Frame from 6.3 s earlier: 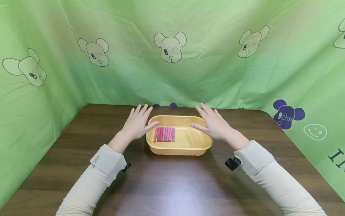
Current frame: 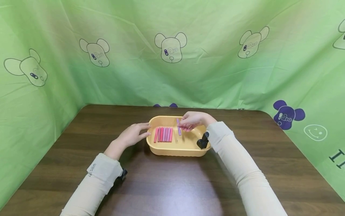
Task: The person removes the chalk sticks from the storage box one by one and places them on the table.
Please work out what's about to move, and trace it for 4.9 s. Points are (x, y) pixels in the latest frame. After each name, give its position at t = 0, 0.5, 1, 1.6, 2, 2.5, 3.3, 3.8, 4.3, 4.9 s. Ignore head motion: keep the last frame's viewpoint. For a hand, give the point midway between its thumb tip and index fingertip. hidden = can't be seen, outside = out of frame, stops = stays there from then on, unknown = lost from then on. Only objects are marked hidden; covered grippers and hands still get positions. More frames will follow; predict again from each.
purple chalk stick: (179, 127) (181, 126) (186, 126) (192, 126) (198, 126) (207, 124) (217, 129) (216, 135) (214, 137) (214, 137)
right hand: (188, 127) (191, 126) (195, 126) (202, 127) (207, 126) (217, 125) (227, 130) (225, 136) (223, 138) (223, 138)

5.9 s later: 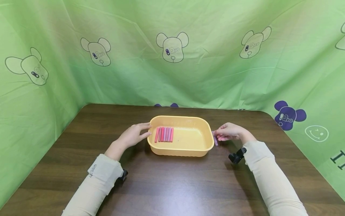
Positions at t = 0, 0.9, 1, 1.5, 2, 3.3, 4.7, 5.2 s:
right hand: (224, 135) (216, 122) (213, 122) (202, 122) (194, 122) (185, 126) (183, 134) (183, 134)

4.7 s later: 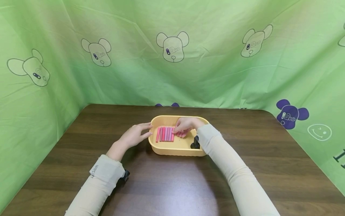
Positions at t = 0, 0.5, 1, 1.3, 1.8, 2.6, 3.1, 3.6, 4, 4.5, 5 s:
bright pink chalk stick: (173, 135) (173, 135) (173, 135) (174, 135) (175, 135) (180, 129) (184, 127) (188, 126) (191, 126) (195, 127) (199, 128)
right hand: (184, 134) (184, 133) (184, 134) (184, 134) (185, 134) (190, 129) (194, 127) (197, 126) (201, 127) (205, 127) (209, 128)

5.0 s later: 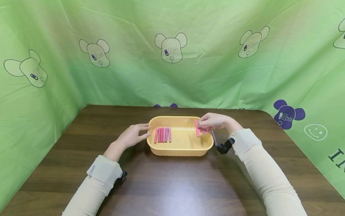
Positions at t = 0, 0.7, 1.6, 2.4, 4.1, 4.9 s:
bright pink chalk stick: (197, 128) (205, 127) (215, 130) (219, 136) (216, 134) (216, 134)
right hand: (207, 128) (215, 128) (225, 130) (229, 136) (226, 133) (217, 123)

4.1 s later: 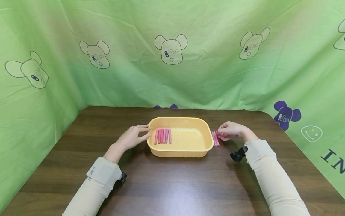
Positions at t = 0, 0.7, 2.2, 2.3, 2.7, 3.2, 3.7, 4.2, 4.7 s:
right hand: (225, 135) (217, 125) (192, 124) (192, 124) (189, 125) (185, 126) (182, 126) (181, 128) (181, 132)

